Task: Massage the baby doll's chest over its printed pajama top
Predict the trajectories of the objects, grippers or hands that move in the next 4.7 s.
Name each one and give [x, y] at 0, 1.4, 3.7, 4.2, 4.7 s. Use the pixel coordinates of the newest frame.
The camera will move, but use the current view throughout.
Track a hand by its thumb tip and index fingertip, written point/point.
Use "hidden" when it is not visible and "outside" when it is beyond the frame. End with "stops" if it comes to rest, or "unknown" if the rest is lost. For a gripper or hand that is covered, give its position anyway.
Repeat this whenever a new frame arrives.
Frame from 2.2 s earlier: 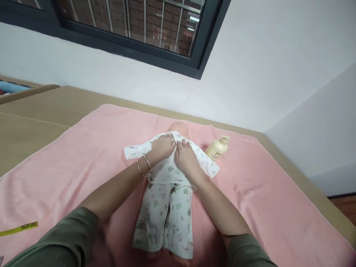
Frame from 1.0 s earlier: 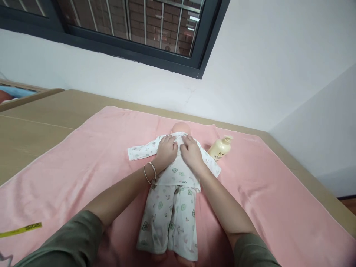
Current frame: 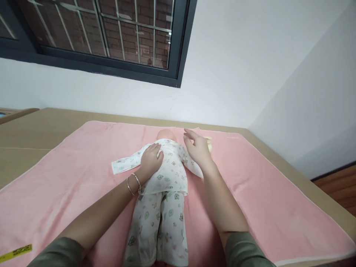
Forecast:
left hand: [161, 150]/[162, 146] [184, 133]/[194, 136] unknown
right hand: [186, 136]/[183, 128] [202, 144]/[203, 135] [164, 237]/[218, 191] outside/[103, 242] [163, 175]/[169, 142]

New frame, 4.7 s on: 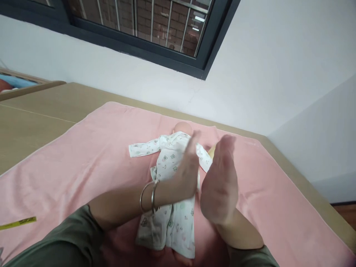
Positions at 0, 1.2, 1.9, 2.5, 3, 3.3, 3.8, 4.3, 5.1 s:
right hand: [192, 171]/[203, 138] [181, 143]/[183, 136] [179, 147]/[182, 139] [183, 146]/[188, 139] [187, 142]/[188, 137] [181, 147]/[181, 140] [184, 147]/[185, 140] [187, 142]/[188, 137] [186, 143]/[188, 137]

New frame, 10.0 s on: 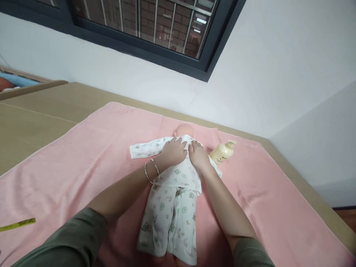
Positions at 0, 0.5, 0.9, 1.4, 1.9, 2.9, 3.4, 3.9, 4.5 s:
left hand: [185, 149]/[187, 143] [185, 151]/[186, 142] [180, 143]/[182, 144] [181, 143]/[184, 138] [178, 143]/[180, 138] [202, 152]/[204, 144] [219, 125]/[220, 132] [215, 129]/[220, 135] [198, 136]/[206, 140]
right hand: [190, 144]/[188, 143] [190, 145]/[186, 144] [183, 150]/[186, 142] [186, 146]/[187, 138] [185, 146]/[184, 137] [217, 137]/[211, 126] [240, 147]/[235, 134] [234, 145]/[228, 137] [216, 135]/[214, 125]

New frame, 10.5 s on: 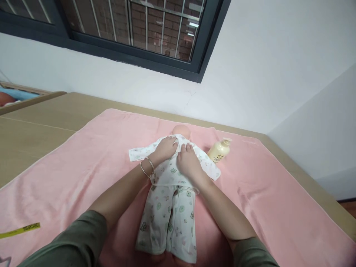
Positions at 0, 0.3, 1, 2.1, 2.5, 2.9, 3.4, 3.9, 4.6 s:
left hand: [177, 142]/[179, 141] [180, 151]/[180, 148] [176, 142]/[177, 140] [176, 143]/[176, 144] [177, 145]/[178, 145] [179, 150]/[180, 146] [177, 144]/[178, 144] [179, 144]/[179, 141] [178, 144]/[177, 138]
right hand: [180, 151]/[183, 143] [187, 144]/[185, 142] [183, 146]/[183, 145] [180, 148]/[183, 141] [182, 148]/[186, 143] [185, 144]/[185, 141] [181, 150]/[181, 144] [184, 146]/[185, 141] [183, 145]/[185, 138]

